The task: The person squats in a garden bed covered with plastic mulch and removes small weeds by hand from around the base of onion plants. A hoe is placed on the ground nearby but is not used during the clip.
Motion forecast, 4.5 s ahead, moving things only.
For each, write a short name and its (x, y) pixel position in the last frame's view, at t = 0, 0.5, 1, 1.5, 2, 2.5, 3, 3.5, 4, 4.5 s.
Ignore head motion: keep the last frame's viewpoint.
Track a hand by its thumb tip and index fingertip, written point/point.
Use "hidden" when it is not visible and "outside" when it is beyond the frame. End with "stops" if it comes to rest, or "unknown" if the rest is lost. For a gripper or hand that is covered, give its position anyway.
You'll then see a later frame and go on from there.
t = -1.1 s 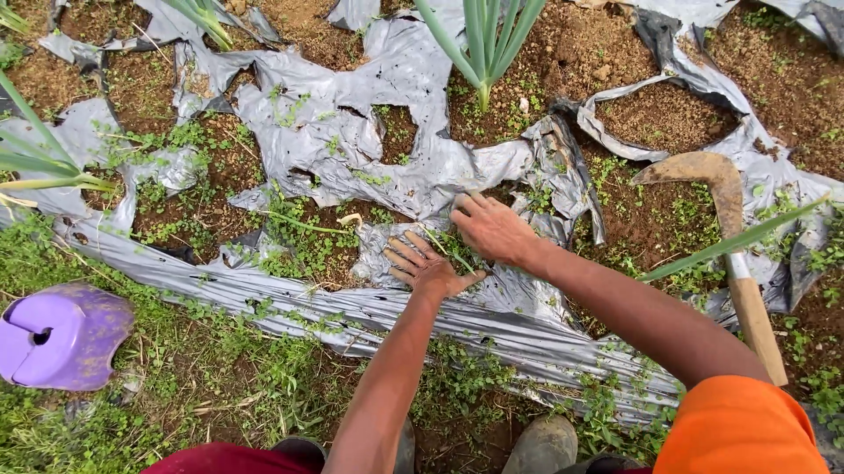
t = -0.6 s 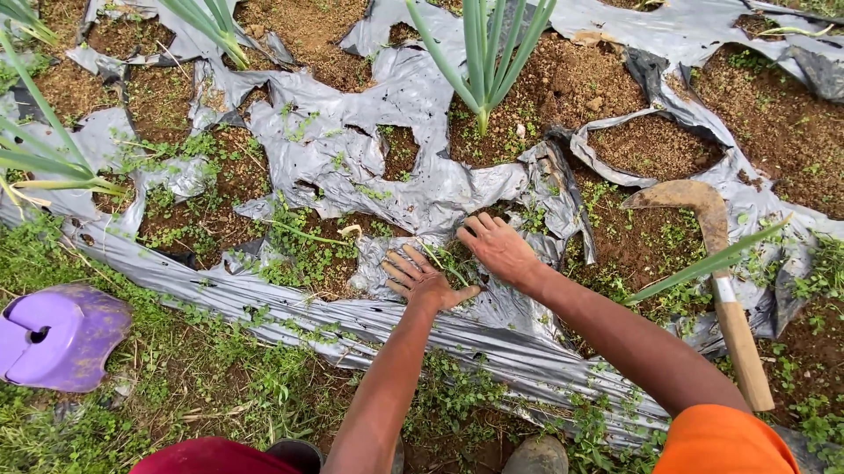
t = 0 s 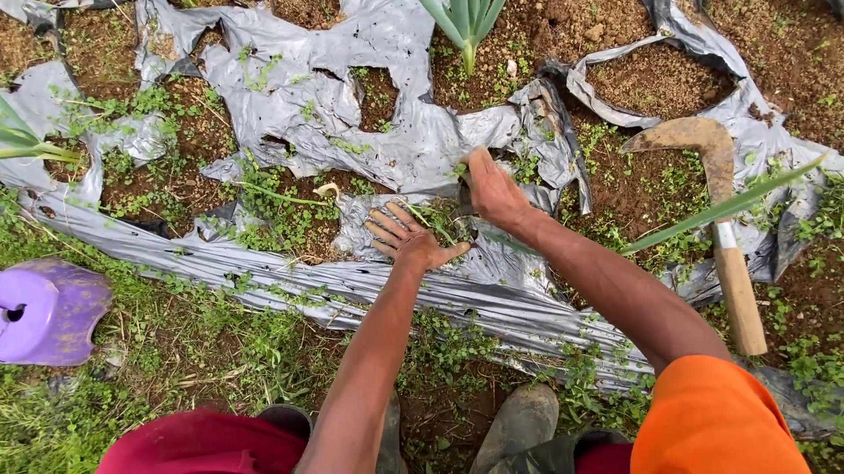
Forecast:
bunch of small green weeds: (460, 170) (426, 217) (440, 203) (433, 233) (436, 233) (458, 157) (459, 168) (536, 126) (559, 91) (587, 127)
right hand: (473, 172)/(469, 170) (451, 215)/(432, 212) (449, 206)/(443, 201) (444, 223)/(434, 220) (450, 232)/(439, 218) (467, 172)/(473, 152) (477, 175)/(478, 167) (521, 146)/(534, 127) (554, 113)/(557, 101) (597, 141)/(596, 125)

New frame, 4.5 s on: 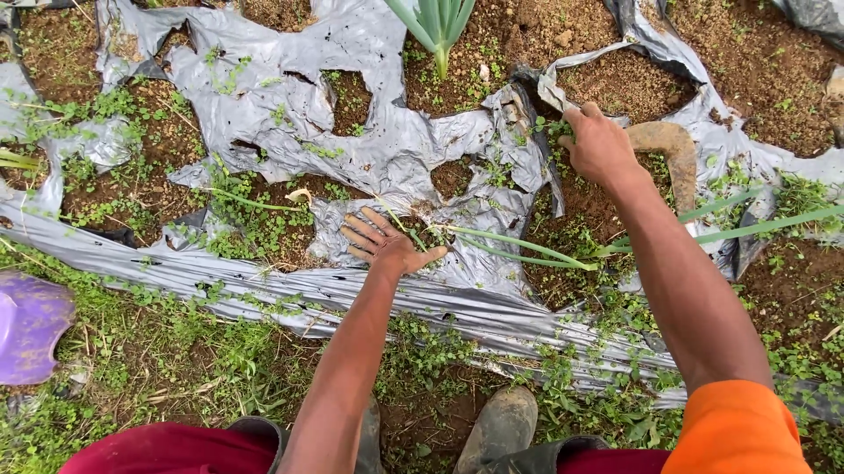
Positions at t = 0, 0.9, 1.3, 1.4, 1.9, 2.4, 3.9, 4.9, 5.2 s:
bunch of small green weeds: (557, 129) (494, 105) (468, 138) (462, 137) (460, 97) (453, 84) (447, 88) (454, 90) (432, 115)
small weed tuft with soil: hidden hidden hidden hidden hidden hidden hidden (287, 242) (222, 255)
left hand: (457, 248)/(371, 210) (454, 247)/(370, 212) (450, 247)/(366, 208) (448, 257)/(369, 207) (381, 115)/(383, 108) (408, 42)/(404, 40) (422, 40)/(427, 36) (300, 255)/(303, 245) (245, 262)/(246, 253)
right hand: (567, 142)/(565, 127) (497, 120)/(487, 109) (488, 153)/(481, 143) (486, 153)/(479, 142) (474, 116)/(463, 103) (475, 105)/(461, 91) (462, 114)/(454, 86) (462, 97)/(460, 85) (451, 122)/(442, 109)

